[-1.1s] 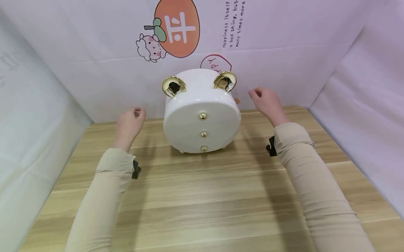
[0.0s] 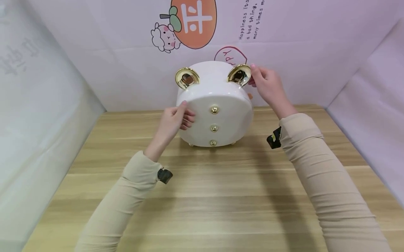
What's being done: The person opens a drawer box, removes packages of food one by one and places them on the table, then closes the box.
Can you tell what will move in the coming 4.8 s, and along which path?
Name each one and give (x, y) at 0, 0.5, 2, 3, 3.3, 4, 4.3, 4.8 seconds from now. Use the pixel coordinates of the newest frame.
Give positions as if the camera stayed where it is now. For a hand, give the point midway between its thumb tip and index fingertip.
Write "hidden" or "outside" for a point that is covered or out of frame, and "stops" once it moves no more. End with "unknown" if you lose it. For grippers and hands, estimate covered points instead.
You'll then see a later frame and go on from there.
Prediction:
white drawer with gold knob: (215, 108) (215, 108) (215, 109) (215, 115) (215, 118) (215, 122) (216, 124) (216, 127)
left hand: (194, 109) (216, 114) (224, 111) (224, 121) (224, 126) (224, 132) (224, 135) (225, 140)

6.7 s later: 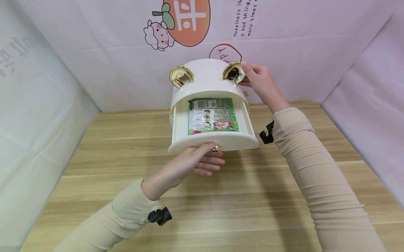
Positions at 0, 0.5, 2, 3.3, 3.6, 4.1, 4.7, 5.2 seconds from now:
green food packet: (213, 116) (213, 116) (213, 116) (219, 116) (220, 116) (221, 115) stops
left hand: (222, 150) (226, 163) (192, 104) (201, 105) (201, 109) (202, 109) (206, 106) (205, 104)

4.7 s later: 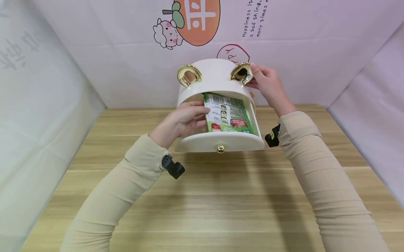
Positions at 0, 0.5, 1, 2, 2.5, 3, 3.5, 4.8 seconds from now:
green food packet: (227, 114) (228, 114) (228, 113) (228, 118) (225, 114) (216, 108) (191, 99) (142, 106)
left hand: (213, 106) (212, 103) (210, 102) (212, 105) (209, 97) (201, 90) (177, 82) (131, 96)

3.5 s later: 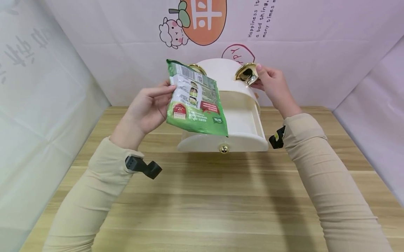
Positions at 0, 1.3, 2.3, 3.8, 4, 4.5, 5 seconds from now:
green food packet: (196, 99) (149, 104) (161, 120) (164, 125) (165, 125) (166, 124) (167, 127)
left hand: (182, 81) (136, 94) (153, 114) (153, 119) (152, 119) (150, 120) (147, 120)

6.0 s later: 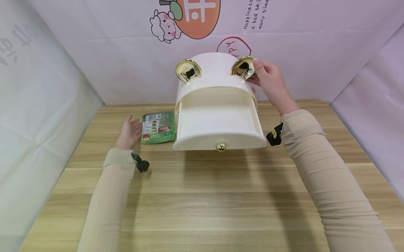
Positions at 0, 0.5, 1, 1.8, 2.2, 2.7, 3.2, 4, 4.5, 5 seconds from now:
white drawer with gold knob: (220, 130) (220, 130) (220, 130) (220, 130) (220, 130) (220, 130) (220, 130) (219, 129) (218, 127) (217, 120)
left hand: (138, 118) (143, 109) (147, 100) (171, 92) (191, 104) (220, 138) (229, 153) (230, 149) (229, 144) (228, 135)

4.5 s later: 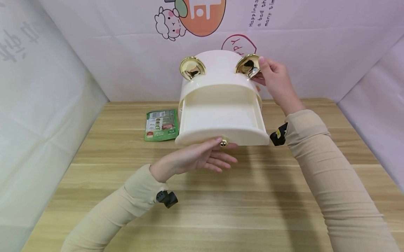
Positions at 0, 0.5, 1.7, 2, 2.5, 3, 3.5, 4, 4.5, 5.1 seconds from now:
white drawer with gold knob: (222, 126) (221, 119) (221, 103) stops
left hand: (233, 143) (232, 135) (231, 112) (230, 109) (230, 105) (229, 102) (230, 103) (229, 103) (231, 109) (227, 130)

